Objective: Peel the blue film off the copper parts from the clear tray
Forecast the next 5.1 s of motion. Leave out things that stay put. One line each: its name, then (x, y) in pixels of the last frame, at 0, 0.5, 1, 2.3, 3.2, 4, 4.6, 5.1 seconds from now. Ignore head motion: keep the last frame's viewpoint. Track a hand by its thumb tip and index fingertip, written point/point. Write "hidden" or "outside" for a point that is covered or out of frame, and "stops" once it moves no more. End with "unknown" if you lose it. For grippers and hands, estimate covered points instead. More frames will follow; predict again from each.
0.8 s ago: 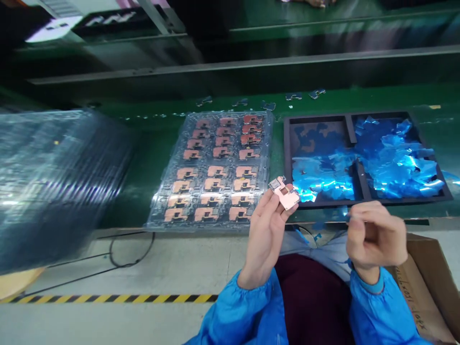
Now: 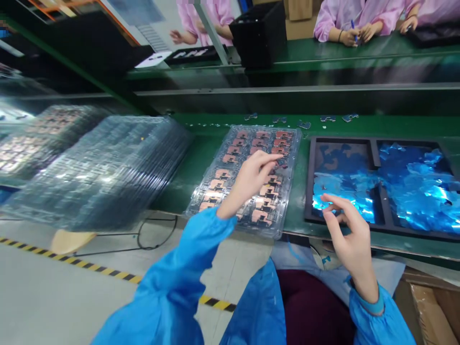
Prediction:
copper part: (350, 117) (350, 117) (369, 114) (347, 219) (329, 213) (316, 201) (272, 178) (276, 166)
left hand: (277, 164)/(285, 160) (306, 134)/(308, 136) (360, 123)/(361, 122) (348, 234)/(341, 214) (333, 210)/(334, 209) (319, 199)/(314, 201) (266, 175)/(273, 172) (279, 163)/(282, 165)
right hand: (326, 213)/(322, 200) (354, 210)/(346, 201) (384, 200)/(378, 190) (356, 219)/(346, 207) (335, 241)/(326, 233) (324, 207)/(328, 196) (338, 216)/(329, 206) (348, 213)/(339, 204)

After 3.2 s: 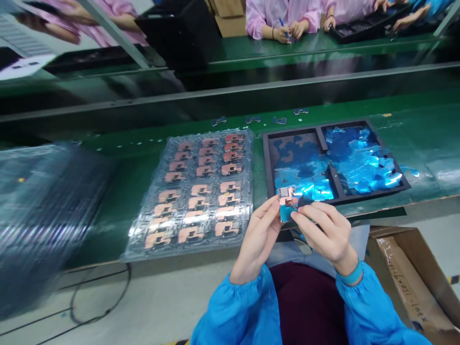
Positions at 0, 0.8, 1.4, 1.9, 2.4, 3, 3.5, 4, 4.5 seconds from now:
copper part: (287, 202) (276, 195) (231, 185) (233, 170) (228, 185) stops
copper part: (300, 111) (300, 111) (300, 111) (300, 111) (326, 100) (334, 169) (316, 188) (314, 202) (292, 186)
left hand: (283, 198)/(288, 197) (272, 192)/(271, 195) (219, 182)/(227, 178) (229, 167)/(235, 168) (318, 109)/(321, 105) (314, 189)/(310, 187) (305, 199)/(303, 185) (305, 207)/(303, 197) (288, 190)/(289, 183)
right hand: (296, 226)/(286, 221) (280, 198)/(284, 186) (295, 202)/(287, 195) (304, 197)/(295, 191) (327, 191)/(318, 184) (321, 179)/(321, 180) (320, 191)/(316, 175) (313, 204)/(305, 196) (315, 224)/(302, 223)

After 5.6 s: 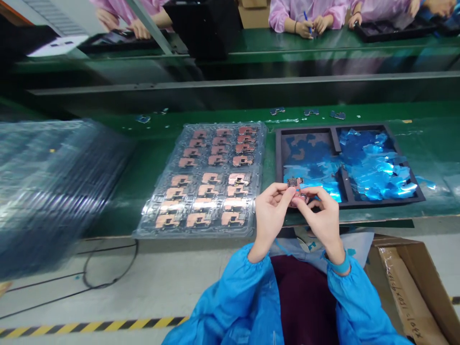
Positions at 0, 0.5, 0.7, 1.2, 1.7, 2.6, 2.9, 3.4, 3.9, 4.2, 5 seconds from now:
copper part: (297, 188) (294, 197) (273, 202) (238, 192) stops
copper part: (338, 115) (338, 115) (338, 115) (338, 115) (338, 115) (359, 112) (352, 100) (312, 178) (303, 200) (310, 204) (310, 207)
blue film scrap: hidden (300, 194) (299, 209) (353, 258) (359, 247) hidden hidden hidden hidden hidden hidden
left hand: (298, 188)/(292, 192) (300, 200)/(294, 199) (276, 208)/(274, 207) (235, 193)/(237, 192) (237, 183)/(239, 182) (360, 115)/(359, 109) (340, 110)/(343, 108) (302, 184)/(299, 173) (305, 204)/(305, 200) (305, 214)/(309, 199) (306, 211)/(303, 202)
right hand: (299, 197)/(300, 196) (301, 200)/(298, 203) (310, 223)/(300, 217) (345, 259)/(351, 248) (366, 260)/(363, 253) (314, 180)/(310, 178) (318, 179)/(312, 175) (316, 187)/(310, 171) (309, 199)/(308, 199) (321, 195)/(314, 203) (319, 214)/(309, 209)

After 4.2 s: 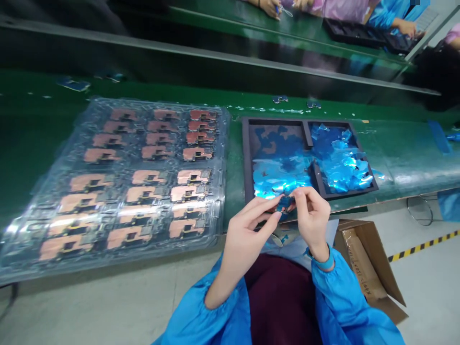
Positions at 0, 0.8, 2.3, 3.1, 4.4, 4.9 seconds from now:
copper part: (285, 203) (286, 206) (246, 204) (193, 210) stops
left hand: (279, 213)/(283, 197) (280, 211)/(277, 200) (251, 198)/(248, 204) (188, 206)/(198, 205) (204, 200)/(205, 189) (329, 107)/(329, 105)
right hand: (295, 192)/(288, 201) (294, 212)/(283, 208) (262, 207)/(257, 207) (299, 212)/(287, 202) (350, 201)/(340, 194) (358, 209)/(349, 196)

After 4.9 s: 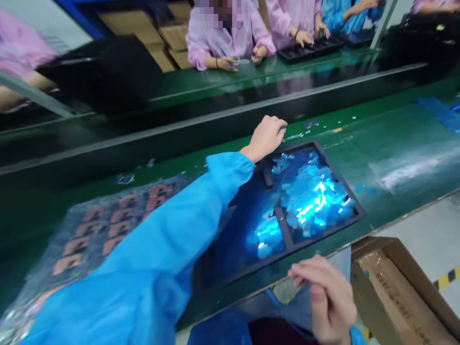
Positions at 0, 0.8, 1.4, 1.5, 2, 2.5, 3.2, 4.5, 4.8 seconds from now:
copper part: (311, 125) (286, 199) (248, 242) (248, 243) (245, 250) (227, 242) (191, 260) outside outside
left hand: (284, 132)/(287, 129) (292, 214)/(288, 211) (228, 278)/(229, 253) (225, 278)/(230, 252) (212, 276)/(225, 252) (193, 260)/(207, 245) (153, 276)/(165, 275) outside/(129, 336) (98, 340)/(128, 316)
right hand: (317, 289)/(294, 273) (296, 215)/(302, 197) (233, 260)/(227, 246) (235, 257)/(224, 247) (231, 259)/(211, 261) (229, 292)/(209, 296) (191, 271)/(199, 251) (214, 282)/(206, 279) (223, 275)/(209, 277)

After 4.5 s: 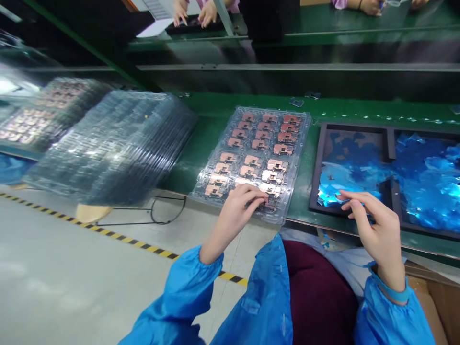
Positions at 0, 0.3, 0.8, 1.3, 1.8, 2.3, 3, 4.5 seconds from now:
copper part: (455, 109) (455, 109) (455, 109) outside (435, 203) (390, 198) (377, 192) (349, 194)
left hand: (263, 198)/(269, 200) (271, 191)/(282, 189) (435, 113)/(429, 109) outside (384, 205)/(384, 199) (359, 209)/(363, 194) (360, 196)/(356, 188) (338, 189)/(331, 175)
right hand: (352, 203)/(341, 198) (362, 202)/(349, 198) (405, 212)/(399, 198) unknown

